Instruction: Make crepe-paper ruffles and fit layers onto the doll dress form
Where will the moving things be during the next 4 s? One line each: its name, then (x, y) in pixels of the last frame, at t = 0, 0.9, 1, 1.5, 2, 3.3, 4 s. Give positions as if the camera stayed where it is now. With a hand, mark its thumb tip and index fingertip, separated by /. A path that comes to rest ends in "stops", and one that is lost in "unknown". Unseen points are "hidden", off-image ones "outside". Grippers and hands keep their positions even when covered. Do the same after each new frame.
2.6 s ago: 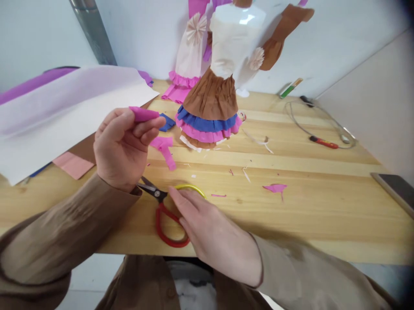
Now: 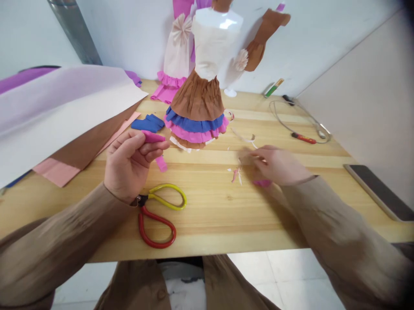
long pink crepe-paper strip: (153, 137) (156, 139) (157, 139) (159, 142) (159, 143) (218, 133) (214, 139)
small pink crepe-paper scrap: (263, 183) (231, 146) (232, 145) (236, 142) (240, 139) stops
left hand: (144, 132)/(150, 140) (147, 139)/(155, 141) (148, 139)/(155, 140) (153, 139)/(155, 144) (153, 138)/(154, 145) (225, 126)/(222, 135) (212, 131)/(212, 141)
right hand: (259, 158)/(251, 162) (247, 154)/(241, 147) (244, 153)/(237, 148) (233, 146)/(230, 138) unknown

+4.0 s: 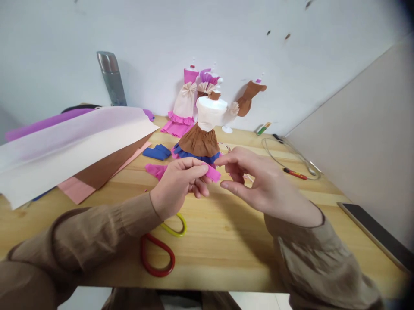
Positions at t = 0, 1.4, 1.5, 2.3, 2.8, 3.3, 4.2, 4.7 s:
long pink crepe-paper strip: (212, 174) (218, 183) (217, 186) (216, 169) (214, 163) (207, 136) (204, 128) (203, 130)
left hand: (211, 168)/(211, 176) (223, 186)/(214, 187) (222, 189)/(216, 186) (218, 173)/(206, 185) (208, 169)/(201, 175) (200, 139)/(194, 145) (193, 125)/(191, 132) (195, 124)/(191, 128)
right hand: (221, 181)/(215, 171) (225, 160)/(226, 164) (226, 158)/(229, 162) (226, 159)/(222, 151) (232, 150)/(232, 150) (224, 131)/(229, 122) (217, 126)/(221, 121) (213, 125)/(218, 119)

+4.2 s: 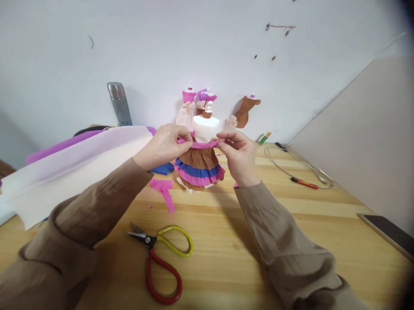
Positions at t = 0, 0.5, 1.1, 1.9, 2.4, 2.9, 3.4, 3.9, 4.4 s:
long pink crepe-paper strip: (204, 145) (202, 146) (204, 145) (204, 150) (203, 152) (203, 149) (201, 147) (204, 154) (203, 153)
doll dress form with white bodice and brown, blue and pink skirt: (203, 152) (203, 152) (203, 152) (203, 155) (202, 157) (200, 155) (199, 155) (201, 160) (201, 161)
left hand: (193, 143)/(192, 149) (195, 142)/(192, 145) (196, 140)/(194, 141) (197, 143)/(199, 144) (197, 147)/(195, 147) (195, 145)/(195, 146) (194, 144)/(196, 147) (200, 153)/(199, 154) (197, 149)/(197, 154)
right hand: (216, 142)/(219, 137) (212, 141)/(216, 135) (208, 139)/(211, 135) (205, 141)/(212, 140) (202, 143)/(210, 138) (213, 143)/(213, 134) (199, 150)/(203, 129) (209, 154)/(206, 131) (214, 157)/(206, 129)

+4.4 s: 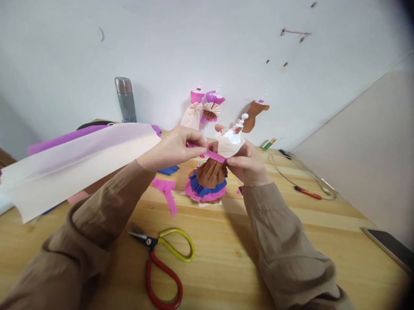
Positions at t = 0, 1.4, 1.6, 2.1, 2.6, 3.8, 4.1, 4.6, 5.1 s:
long pink crepe-paper strip: (213, 156) (210, 153) (211, 154) (204, 145) (207, 148) (212, 151) (211, 151) (213, 154) (207, 165)
doll dress form with white bodice and brown, blue and pink skirt: (214, 164) (211, 163) (212, 163) (212, 159) (210, 160) (210, 161) (209, 162) (209, 163) (204, 172)
left hand: (207, 150)/(207, 156) (210, 144)/(207, 112) (205, 142)/(212, 115) (198, 132)/(204, 121) (211, 153)/(211, 147) (215, 155)/(212, 150) (218, 156)/(216, 147) (216, 158)/(222, 148) (203, 163)/(216, 153)
right hand: (225, 161)/(216, 130) (216, 159)/(212, 142) (215, 158)/(213, 142) (211, 153)/(211, 138) (212, 148)/(209, 138) (218, 148)/(224, 150) (217, 147)/(224, 150) (221, 149)/(223, 149) (228, 163)/(231, 161)

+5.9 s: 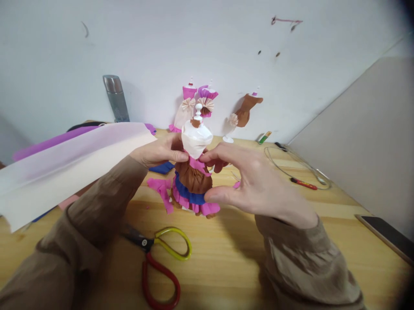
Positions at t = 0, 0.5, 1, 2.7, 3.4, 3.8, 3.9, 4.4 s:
long pink crepe-paper strip: (197, 164) (202, 159) (201, 158) (202, 145) (174, 112) hidden hidden hidden
doll dress form with white bodice and brown, blue and pink skirt: (195, 170) (195, 168) (197, 169) (200, 157) (174, 122) (199, 159) (204, 171) (203, 189)
left hand: (193, 161)/(207, 153) (194, 161)/(208, 152) (194, 163)/(209, 148) (211, 148)/(207, 146) (182, 115)/(177, 110) (210, 171)/(213, 169) (215, 186)/(216, 184) (213, 205)/(209, 203)
right hand: (197, 191)/(204, 172) (206, 157)/(215, 166) (205, 150)/(211, 157) (208, 147)/(205, 144) (266, 129)/(264, 119) (278, 128)/(277, 118) (286, 126)/(285, 116) (285, 125)/(281, 116)

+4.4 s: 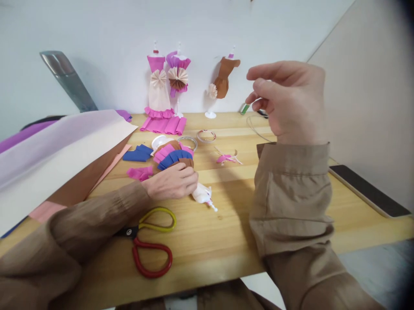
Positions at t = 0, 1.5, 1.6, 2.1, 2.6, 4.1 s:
long pink crepe-paper strip: hidden (193, 180) (194, 180) (185, 187) stops
doll dress form with white bodice and brown, blue and pink skirt: (184, 171) (178, 171) (178, 171) (176, 179) stops
thin roll of white tape: (188, 143) hidden (186, 132) (181, 132) (176, 143) (160, 137)
left hand: (194, 185)/(192, 183) (185, 187)/(196, 181) (185, 187)/(196, 181) (170, 160)/(174, 160) (154, 146)/(157, 150) (154, 159)/(156, 170)

